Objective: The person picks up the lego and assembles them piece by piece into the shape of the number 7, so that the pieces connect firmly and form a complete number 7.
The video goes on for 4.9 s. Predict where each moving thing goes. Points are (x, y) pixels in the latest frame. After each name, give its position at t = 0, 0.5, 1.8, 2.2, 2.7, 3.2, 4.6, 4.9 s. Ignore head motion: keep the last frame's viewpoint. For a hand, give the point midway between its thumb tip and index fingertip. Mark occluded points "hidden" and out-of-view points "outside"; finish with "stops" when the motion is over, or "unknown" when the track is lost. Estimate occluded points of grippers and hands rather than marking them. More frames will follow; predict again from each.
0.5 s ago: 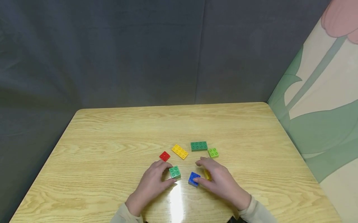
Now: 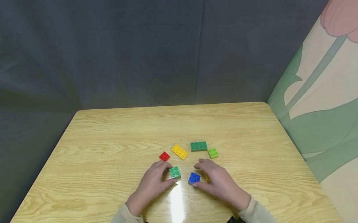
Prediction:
blue square brick: (194, 179) (194, 179) (194, 179) (195, 177) (196, 175) (194, 173) (182, 171) (180, 171)
right hand: (198, 176) (197, 178) (198, 179) (198, 178) (198, 175) (197, 173) (184, 172) (182, 173)

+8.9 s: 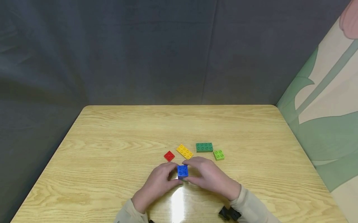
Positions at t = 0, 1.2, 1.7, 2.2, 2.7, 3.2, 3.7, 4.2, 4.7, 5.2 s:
right hand: (187, 172) (203, 169) (211, 169) (215, 173) (216, 175) stops

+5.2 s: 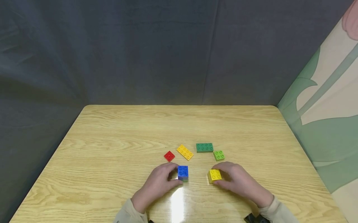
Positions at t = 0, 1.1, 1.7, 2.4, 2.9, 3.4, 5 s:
yellow square brick: (214, 176) (211, 174) (206, 172) (202, 170) (199, 170) (196, 169) (187, 167)
right hand: (216, 177) (212, 174) (209, 172) (203, 170) (201, 170) (197, 170) (189, 168)

